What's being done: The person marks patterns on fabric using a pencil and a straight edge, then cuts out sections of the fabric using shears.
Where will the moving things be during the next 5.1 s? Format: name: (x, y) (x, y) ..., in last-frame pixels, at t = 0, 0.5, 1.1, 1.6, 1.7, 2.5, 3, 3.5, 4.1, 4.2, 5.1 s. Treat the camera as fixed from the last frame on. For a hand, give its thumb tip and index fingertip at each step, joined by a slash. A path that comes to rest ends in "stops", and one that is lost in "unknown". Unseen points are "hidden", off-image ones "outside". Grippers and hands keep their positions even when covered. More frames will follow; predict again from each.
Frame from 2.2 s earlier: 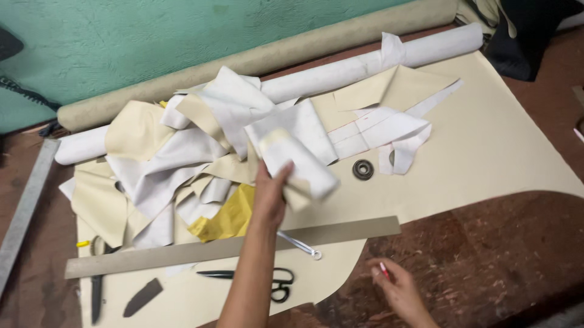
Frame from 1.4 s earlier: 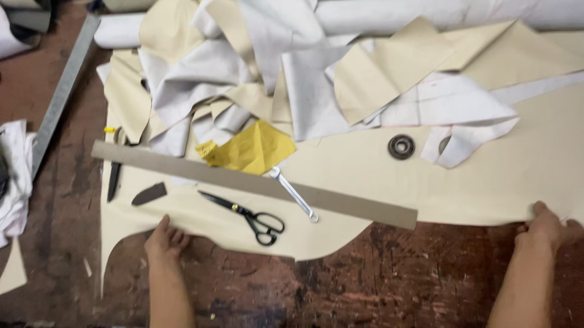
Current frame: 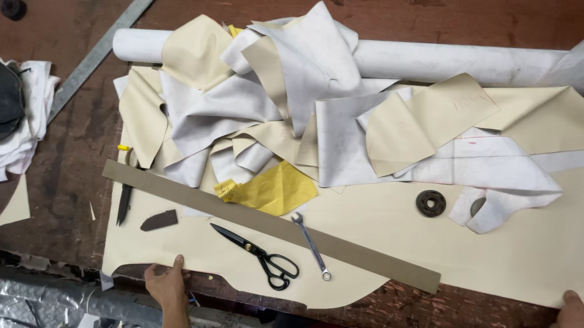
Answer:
cream fabric sheet: (365, 219) (248, 61) stops
white fabric roll: (374, 59) (374, 59) (374, 59) (371, 39) (369, 48) (352, 3) outside outside stops
pile of cream and white fabric scraps: (237, 105) (237, 105) (281, 99) (298, 110) (298, 110) (298, 110) (298, 110) (268, 113) (288, 72) (288, 68) (288, 66)
yellow pattern piece: (272, 190) (272, 190) (272, 190) hidden hidden hidden hidden hidden (271, 111) (271, 107) (270, 112)
long brown straight edge: (269, 224) (269, 224) (269, 224) (269, 224) (269, 224) (269, 224) (269, 224) (269, 224) (269, 224) (269, 224) (247, 195)
red marking pencil: hidden hidden (379, 83) (382, 22) (382, 12) outside outside hidden hidden hidden hidden
left hand: (179, 258)/(158, 262) (197, 205)/(184, 197) (278, 57)/(290, 38) (271, 20)/(275, 13) outside outside outside (242, 117)/(222, 87) (272, 88)/(263, 50) (273, 82)/(266, 47) (257, 103)/(248, 79)
right hand: (542, 302)/(555, 298) (465, 205)/(467, 202) (366, 75)/(366, 71) (367, 2)/outside (371, 8)/outside outside outside (333, 147)/(354, 120) (330, 100)/(339, 61) (327, 95)/(340, 55) (307, 206)/(324, 187)

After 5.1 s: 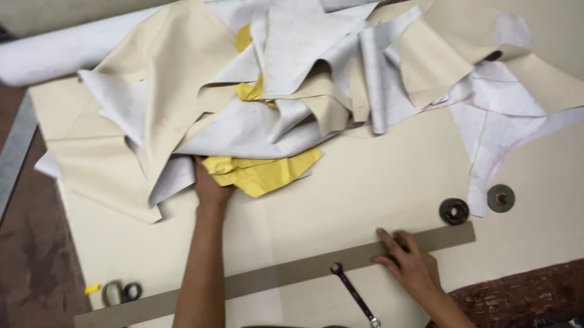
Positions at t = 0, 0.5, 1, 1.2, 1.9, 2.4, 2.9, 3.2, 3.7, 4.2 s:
pile of cream and white fabric scraps: (242, 96) (242, 97) (230, 104) (230, 76) stops
long brown straight edge: (283, 273) (298, 175) (326, 156) (335, 126) stops
black shears with brass pivot: hidden hidden outside outside (287, 237) (274, 192) stops
silver wrench: (355, 294) (355, 294) (355, 294) (355, 294) (363, 237) (433, 141) stops
flat metal disc weight: (500, 198) (500, 198) (500, 198) (500, 198) (500, 198) (500, 198) (583, 154) outside outside outside
dark ring bearing weight: (454, 211) (444, 147) (437, 111) (450, 77) stops
white pattern piece with red lines: (497, 114) (497, 114) (497, 114) (497, 114) (497, 114) (497, 114) (497, 114) (497, 114) (527, 79) (517, 131)
red marking pencil: hidden hidden hidden hidden hidden (437, 201) (554, 160) outside outside hidden
left hand: (242, 170)/(213, 146) (231, 197)/(203, 168) (226, 217)/(199, 200) (267, 273)/(247, 249) (272, 255)/(265, 243) (342, 280)/(332, 261) (472, 219)/(461, 200) (481, 201)/(465, 186) (486, 204)/(476, 188) (552, 151)/(515, 141)
right hand: (374, 264)/(377, 231) (363, 190)/(374, 163) (383, 160)/(394, 141) (384, 232)/(392, 211) (389, 259)/(390, 253) (423, 207)/(422, 193) (544, 169)/(551, 153) outside outside outside

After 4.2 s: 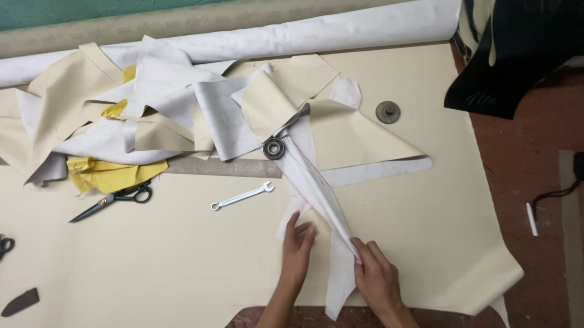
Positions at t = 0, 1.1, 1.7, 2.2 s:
white pattern piece with red lines: (324, 214) (376, 229) (306, 244) outside
red marking pencil: hidden (410, 180) (340, 226) hidden
left hand: (309, 228)/(298, 216) (336, 282)/(315, 245) outside/(259, 314) outside
right hand: (358, 263)/(354, 237) (375, 199)/(367, 164) (315, 242)/(311, 217) outside/(69, 326)

